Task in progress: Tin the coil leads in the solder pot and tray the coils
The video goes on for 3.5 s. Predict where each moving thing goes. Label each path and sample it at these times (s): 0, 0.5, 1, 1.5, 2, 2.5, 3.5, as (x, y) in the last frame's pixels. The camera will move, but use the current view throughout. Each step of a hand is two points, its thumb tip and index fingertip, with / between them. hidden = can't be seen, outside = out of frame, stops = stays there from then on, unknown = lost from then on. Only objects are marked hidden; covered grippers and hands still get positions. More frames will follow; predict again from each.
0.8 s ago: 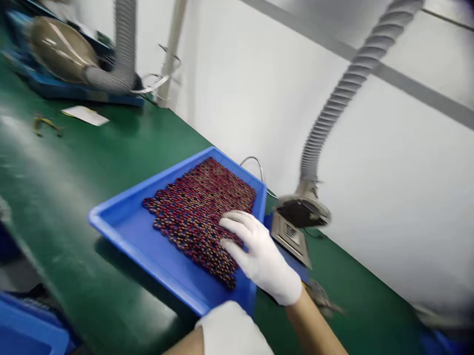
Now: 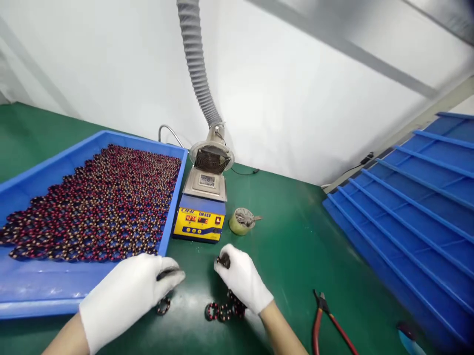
copper-wound ring coil: (224, 260) (230, 216) (223, 212) (214, 217) (212, 220) (214, 218) (207, 220)
left hand: (184, 269)/(180, 278) (230, 230)/(233, 205) (214, 221)/(223, 207) (211, 213)/(215, 216) (202, 203)/(204, 206) (195, 209)/(196, 193) (202, 209)/(202, 196)
right hand: (222, 261)/(220, 261) (233, 224)/(233, 210) (243, 208)/(237, 199) (221, 218)/(214, 206) (219, 216)/(212, 205) (225, 216)/(210, 206) (208, 226)/(213, 222)

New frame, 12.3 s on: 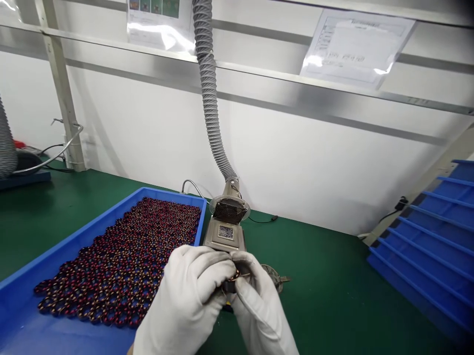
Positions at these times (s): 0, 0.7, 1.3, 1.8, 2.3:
copper-wound ring coil: (231, 281) (224, 285) (226, 275) (225, 281) (217, 284)
left hand: (221, 276)/(234, 268) (227, 280)/(231, 277) (203, 256)/(201, 242) (220, 266)/(217, 252) (216, 260)/(214, 248)
right hand: (244, 274)/(236, 258) (232, 274)/(227, 261) (217, 283)/(233, 278) (220, 283)/(224, 294) (215, 292)/(219, 294)

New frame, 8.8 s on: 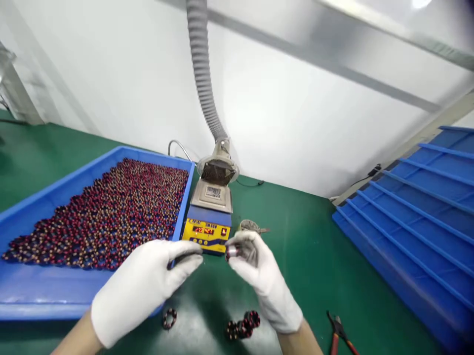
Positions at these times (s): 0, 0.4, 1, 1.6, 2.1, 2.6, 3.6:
red-wound ring coil: (234, 252) (219, 216) (215, 223) (204, 226) (201, 221) (212, 219) (208, 227)
left hand: (200, 260)/(201, 255) (212, 226)/(215, 207) (208, 230)/(213, 217) (186, 203)/(191, 209) (198, 220)/(198, 201) (200, 228)/(206, 204) (181, 215)/(182, 201)
right hand: (228, 263)/(231, 250) (235, 209)/(223, 200) (247, 213)/(238, 208) (212, 223)/(206, 214) (208, 219)/(204, 212) (223, 217)/(214, 208) (217, 224)/(210, 215)

